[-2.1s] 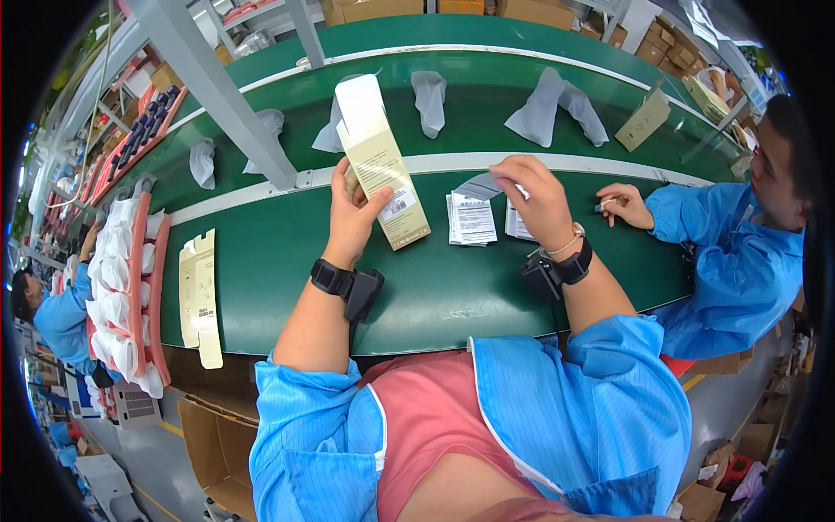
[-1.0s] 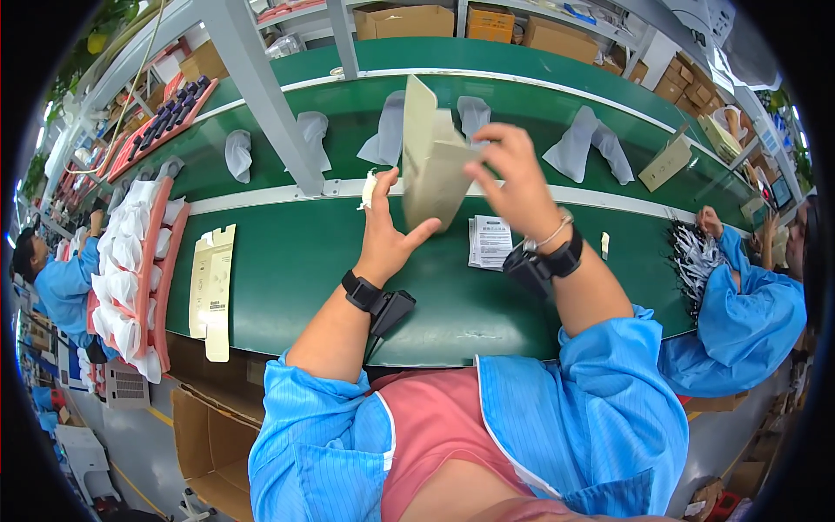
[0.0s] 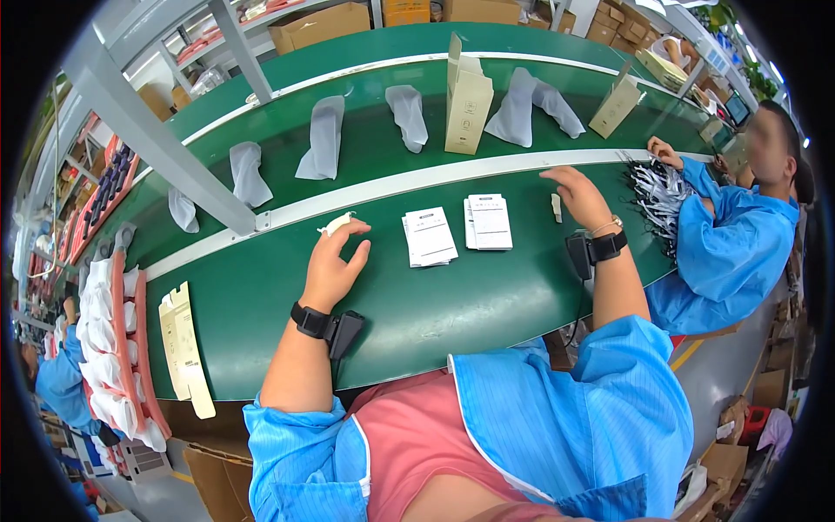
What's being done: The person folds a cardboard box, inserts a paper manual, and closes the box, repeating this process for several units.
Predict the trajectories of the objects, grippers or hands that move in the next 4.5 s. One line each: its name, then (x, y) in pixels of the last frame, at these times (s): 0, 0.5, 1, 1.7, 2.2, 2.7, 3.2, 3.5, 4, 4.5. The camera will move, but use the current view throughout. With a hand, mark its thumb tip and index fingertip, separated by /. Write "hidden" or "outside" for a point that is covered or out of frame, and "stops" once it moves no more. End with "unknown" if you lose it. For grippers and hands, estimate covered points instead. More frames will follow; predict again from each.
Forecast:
small white strip: (556, 206) (561, 203) (546, 191) (548, 191) (549, 191) (550, 190) (504, 136) (458, 13) outside outside
left hand: (367, 246)/(366, 228) (364, 249)/(363, 234) (364, 252)/(363, 237) (367, 256)/(367, 242) (371, 256)/(371, 242) (377, 256)/(378, 242) (377, 252)/(377, 239) (377, 253)/(378, 240) (351, 222)/(349, 201) unknown
right hand: (559, 189)/(545, 176) (559, 207)/(557, 199) (545, 196)/(548, 194) unknown

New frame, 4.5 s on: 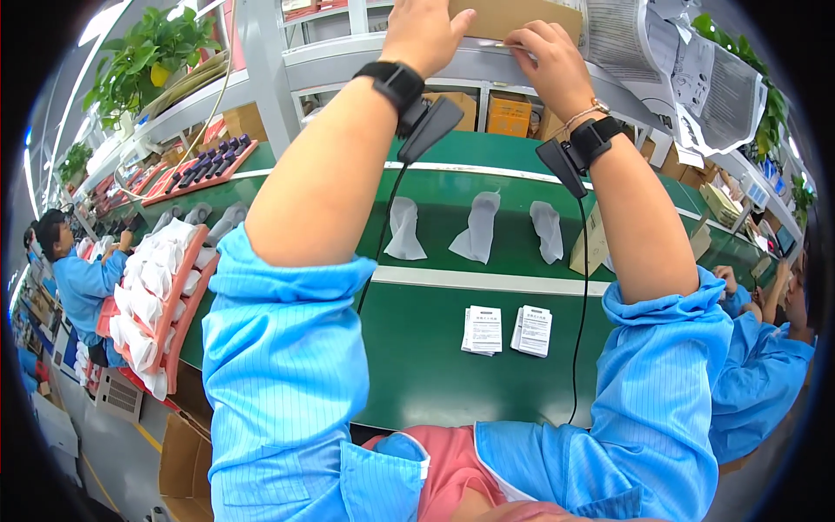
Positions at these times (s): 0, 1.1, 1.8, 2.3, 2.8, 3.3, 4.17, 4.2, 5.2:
cream cardboard box: (233, 333) (233, 333) (233, 333) (228, 328) (230, 316) (241, 286) (426, 299) (428, 300) (412, 307)
left hand: (473, 17)/outside outside (430, 232)/(436, 212) (266, 322)/(233, 296) (243, 336)/(208, 312) (251, 309)/(215, 270) (414, 314)/(389, 270) (410, 312)/(391, 272) (401, 310)/(401, 286)
right hand: (514, 47)/(511, 40) (532, 114)/(513, 99) (549, 239)/(545, 231) (581, 277)/(577, 272) (567, 285)/(565, 281) (556, 277)/(552, 273) (425, 308)/(426, 263) (427, 308)/(427, 264) (418, 312)/(410, 286)

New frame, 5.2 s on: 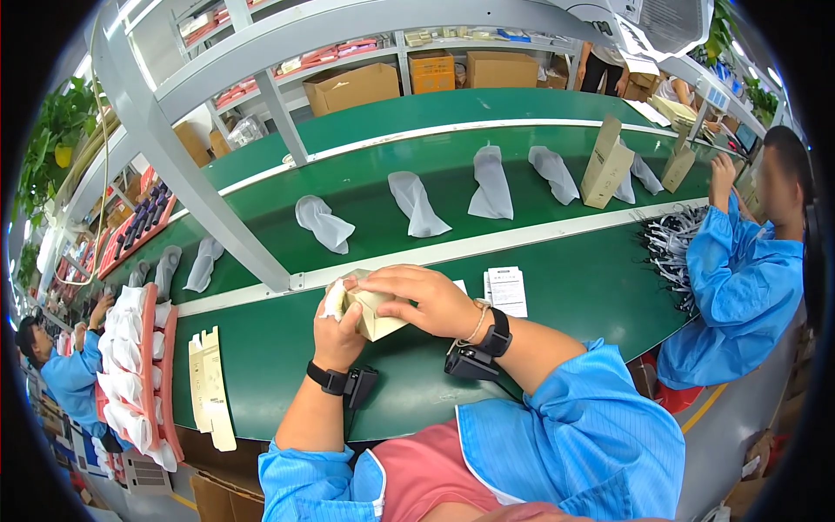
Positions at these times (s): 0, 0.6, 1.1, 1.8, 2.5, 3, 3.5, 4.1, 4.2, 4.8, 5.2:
cream cardboard box: (373, 311) (340, 314) (343, 294) (324, 287) (309, 275) (393, 194) (393, 204) stops
cream cardboard box: (209, 385) (209, 385) (209, 385) (209, 385) (209, 385) (209, 385) (201, 365) (211, 356) (214, 357) (255, 336) (290, 308)
white paper manual: (458, 287) (458, 287) (446, 304) (462, 269) hidden hidden hidden hidden hidden hidden hidden
left hand: (368, 309)/(357, 287) (382, 305)/(343, 263) (358, 279)/(338, 259) (349, 280)/(320, 254) (360, 296)/(318, 261) (346, 288)/(329, 264) (221, 354)/(186, 341) (229, 373)/(192, 352) (232, 374)/(196, 353) (238, 328)/(262, 298) (264, 302)/(307, 269)
right hand: (381, 314)/(363, 288) (401, 327)/(372, 280) (441, 332)/(408, 314) (457, 274)/(444, 272) (359, 264)/(363, 252) (428, 178)/(425, 156) (413, 276)/(394, 257) (399, 300)/(379, 289) (398, 303)/(379, 293) (394, 310)/(377, 304) (382, 335)/(366, 327)

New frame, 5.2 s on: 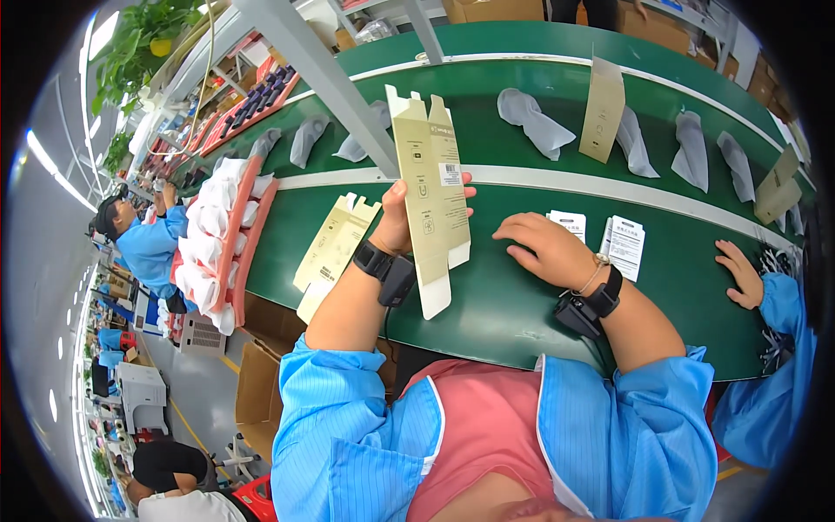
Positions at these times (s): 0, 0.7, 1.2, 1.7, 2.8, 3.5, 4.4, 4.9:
cream cardboard box: (432, 193) (409, 154) (507, 200) (490, 204) (484, 185) (470, 166) (524, 102) (517, 110)
cream cardboard box: (334, 251) (334, 251) (334, 251) (334, 251) (334, 251) (334, 251) (313, 248) (337, 230)
white paper manual: (568, 227) (568, 227) (568, 227) (568, 227) (568, 227) (543, 217) hidden hidden
left hand: (402, 179)/(453, 160) (423, 175)/(386, 125) (496, 210)/(502, 184) (490, 212)/(485, 185) (483, 190)/(445, 146) (475, 193)/(451, 148) (376, 216)/(348, 182) (359, 248)/(331, 205)
right hand: (515, 252)/(501, 238) (518, 231)/(508, 206) (515, 189)/(526, 141) (503, 216)/(491, 174) (524, 235)/(503, 200) (568, 229)/(556, 221) (540, 102)/(543, 87) (529, 131)/(527, 96)

